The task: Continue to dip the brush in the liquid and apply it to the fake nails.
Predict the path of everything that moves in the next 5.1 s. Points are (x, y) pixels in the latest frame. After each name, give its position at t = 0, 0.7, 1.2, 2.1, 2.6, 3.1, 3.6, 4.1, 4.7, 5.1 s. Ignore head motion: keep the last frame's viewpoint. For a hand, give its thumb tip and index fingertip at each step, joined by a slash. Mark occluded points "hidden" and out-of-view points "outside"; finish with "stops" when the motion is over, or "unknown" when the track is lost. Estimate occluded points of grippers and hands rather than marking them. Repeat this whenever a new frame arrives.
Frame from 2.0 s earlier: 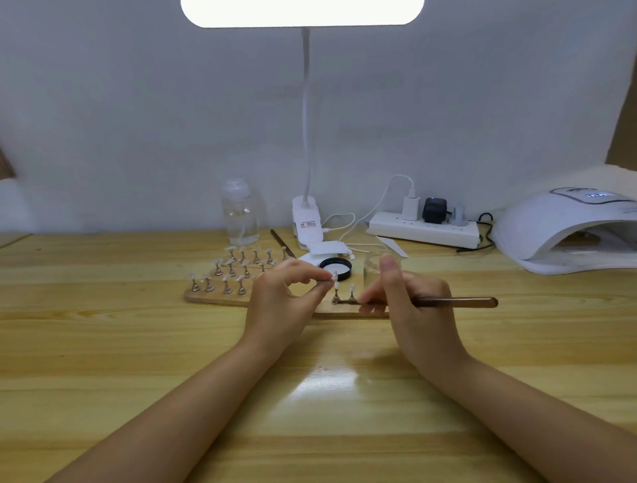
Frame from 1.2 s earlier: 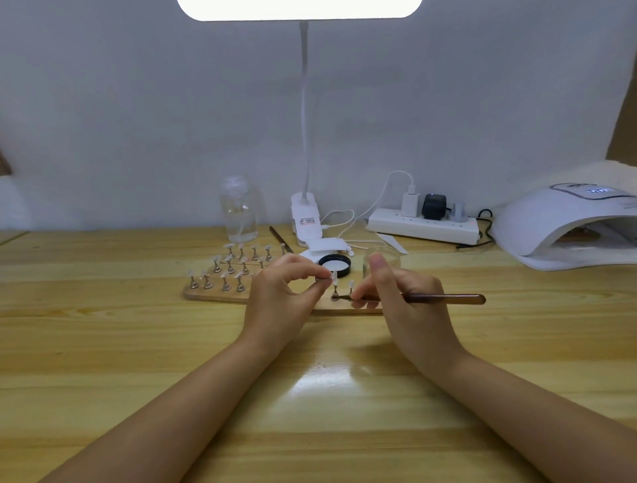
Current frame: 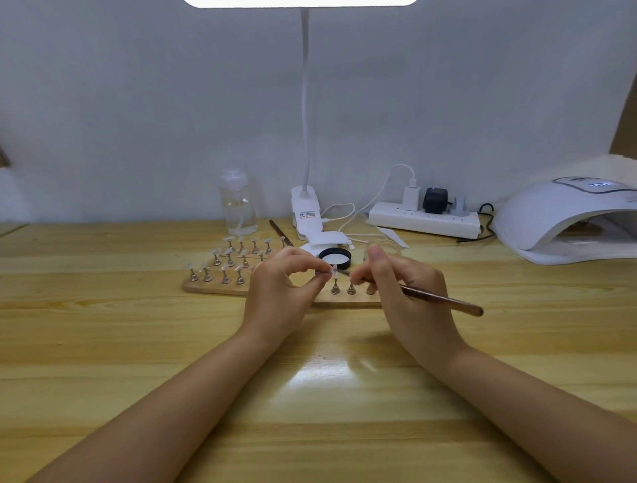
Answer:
brown nail brush: (410, 291) (417, 288) (416, 290) (410, 290) (417, 291) (420, 291) (418, 289) (430, 285) (391, 281) (433, 271)
small fake nail on metal stand: (330, 272) (332, 265) (331, 268) (334, 268) (334, 269) (333, 269) (333, 270) (334, 270) (348, 269) (393, 278)
left hand: (331, 274)/(333, 265) (328, 271)/(334, 259) (331, 273)/(338, 256) (330, 273)/(336, 258) (331, 273)/(336, 259) (331, 274)/(338, 257) (332, 275)/(338, 257) (335, 274)/(340, 257) (355, 285)/(355, 259) (339, 289)/(329, 234)
right hand: (366, 244)/(348, 279) (386, 243)/(356, 271) (378, 247)/(350, 283) (368, 243)/(351, 277) (371, 241)/(354, 275) (374, 239)/(354, 283) (377, 246)/(351, 283) (404, 229)/(364, 261) (344, 271)/(358, 257) (387, 267)/(400, 254)

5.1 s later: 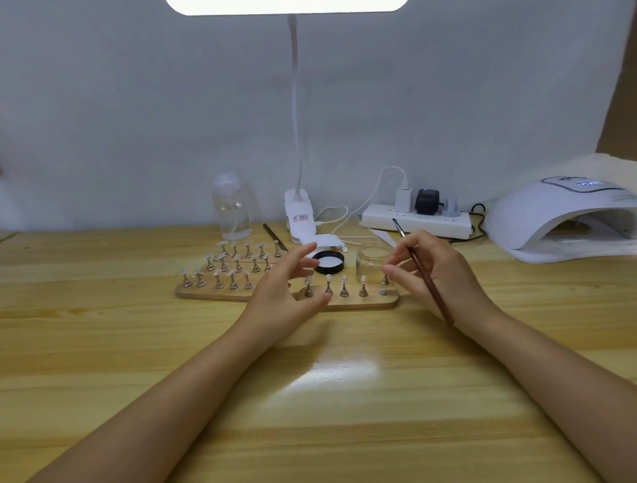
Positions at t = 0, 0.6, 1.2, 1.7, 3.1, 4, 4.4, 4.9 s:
brown nail brush: (423, 272) (427, 274) (386, 290) (392, 297) (423, 280) (457, 257) (461, 256) (474, 248)
left hand: (331, 292)/(321, 237) (326, 304)/(319, 250) (335, 312)/(322, 288) (336, 312)/(323, 288) (330, 310)/(315, 288) (328, 308)/(312, 286) (326, 309)/(313, 286) (328, 310)/(317, 282)
right hand: (378, 269)/(390, 256) (387, 252)/(380, 249) (333, 269)/(338, 283) (341, 266)/(341, 301) (387, 240)/(372, 285) (428, 220)/(406, 263) (433, 221)/(411, 267) (427, 214)/(417, 235)

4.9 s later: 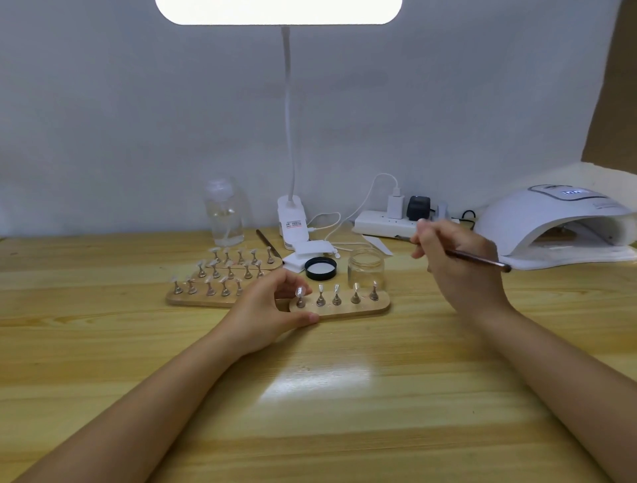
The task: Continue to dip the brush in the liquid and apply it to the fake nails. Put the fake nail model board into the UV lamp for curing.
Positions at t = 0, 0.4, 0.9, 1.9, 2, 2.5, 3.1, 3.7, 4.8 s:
brown nail brush: (463, 255) (419, 292) (391, 297) stops
wooden board with five nail stands: (339, 305) (340, 305) (344, 304) (537, 245) (561, 248) (563, 252) (550, 241) stops
wooden board with five nail stands: (556, 236) (556, 236) (556, 236) (556, 236) (556, 236) (556, 236) hidden hidden outside
left hand: (319, 317)/(309, 289) (321, 318)/(313, 278) (326, 319)/(314, 279) (532, 254)/(511, 216) (546, 257)/(530, 217) (537, 260)/(533, 233) (521, 254)/(511, 231) stops
right hand: (417, 221)/(408, 242) (407, 279)/(386, 260) (404, 276)/(382, 270) (574, 234)/(572, 246) (605, 242)/(601, 253) (611, 246)/(602, 260) (589, 249)/(580, 251) (578, 234)/(582, 239) outside

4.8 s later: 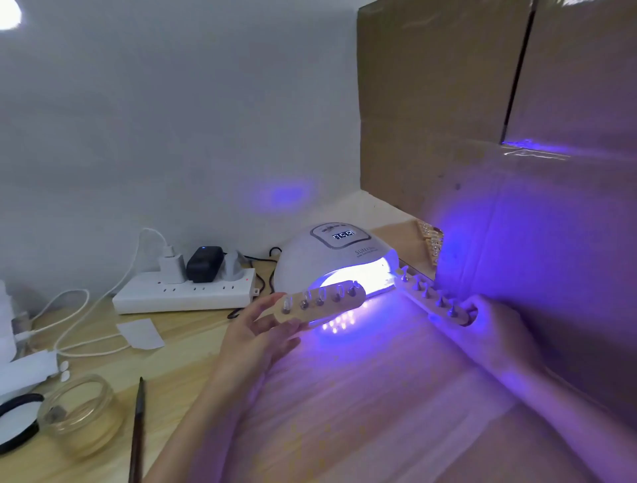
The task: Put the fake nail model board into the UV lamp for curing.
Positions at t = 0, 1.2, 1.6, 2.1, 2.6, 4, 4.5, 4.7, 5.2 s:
wooden board with five nail stands: (320, 304) (321, 303) (320, 303) (320, 301) (320, 303) (343, 281) stops
wooden board with five nail stands: (433, 297) (409, 276) (413, 270) (424, 263) hidden hidden hidden hidden hidden
left hand: (296, 322)/(287, 292) (299, 320)/(290, 291) (298, 320)/(290, 292) (297, 319)/(289, 291) (297, 319)/(289, 291) (289, 333)/(303, 282) (287, 331)/(297, 282) (292, 328)/(299, 283) (282, 333)/(295, 284)
right hand: (428, 316)/(455, 323) (373, 288)/(407, 301) (391, 277)/(405, 295) (410, 270)/(410, 273) (409, 288)/(404, 284) (375, 274)/(367, 265) (400, 273)/(395, 269) (381, 226)/(365, 210) (338, 217)/(325, 221)

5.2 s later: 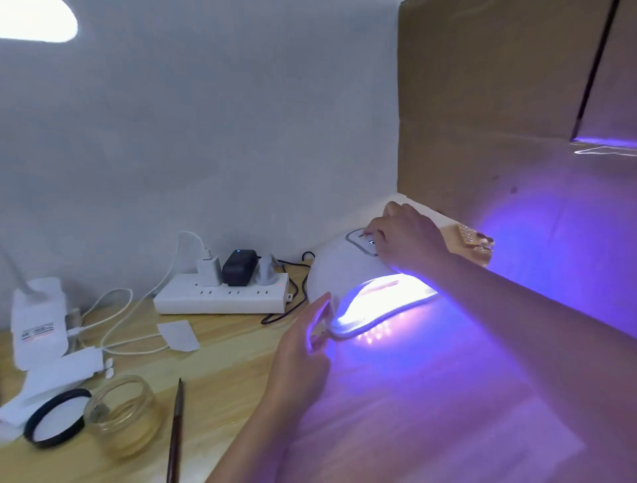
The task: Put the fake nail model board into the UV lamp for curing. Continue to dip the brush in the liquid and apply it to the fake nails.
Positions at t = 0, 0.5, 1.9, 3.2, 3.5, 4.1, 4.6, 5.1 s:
brown nail brush: (176, 433) (176, 433) (191, 402) (141, 310) (143, 336) (192, 314) (203, 310) (177, 349)
left hand: (316, 344)/(331, 293) (301, 323)/(309, 290) outside outside outside outside outside outside
right hand: (377, 222)/(362, 226) (365, 201)/(343, 194) (165, 377)/(126, 398) (86, 296)/(101, 341) (83, 341)/(100, 375) (152, 294)/(158, 333) (167, 287)/(171, 330) (108, 325)/(112, 367)

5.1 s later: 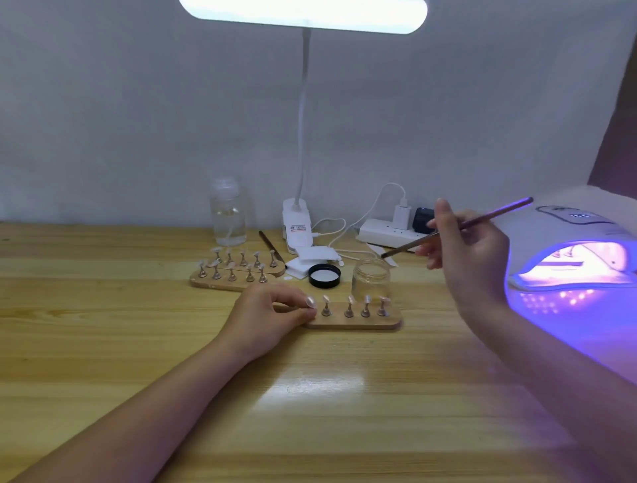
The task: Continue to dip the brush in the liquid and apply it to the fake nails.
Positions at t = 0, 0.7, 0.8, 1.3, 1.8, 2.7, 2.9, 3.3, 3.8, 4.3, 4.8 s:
brown nail brush: (458, 227) (418, 332) (417, 335) (403, 336) (399, 335) (402, 330) (406, 333) (401, 330) (420, 328) (407, 333) (410, 338)
large fake nail on metal stand: (311, 304) (321, 306) stops
left hand: (316, 311)/(319, 310) (319, 311)/(330, 305) (318, 314)/(332, 307) (322, 315)/(334, 301) (319, 316)/(335, 305) (321, 317)/(334, 304) (320, 316)/(333, 304) (322, 317)/(332, 305) (326, 309)/(328, 305) (324, 312)/(325, 308) (323, 313)/(322, 311)
right hand: (441, 194)/(431, 222) (362, 299)/(355, 302) (358, 307)/(351, 310) (348, 306)/(351, 314) (350, 304)/(347, 314) (352, 290)/(344, 313) (353, 295)/(345, 320) (355, 292)/(342, 315) (377, 285)/(352, 310) (356, 289)/(342, 309) (350, 293)/(339, 319)

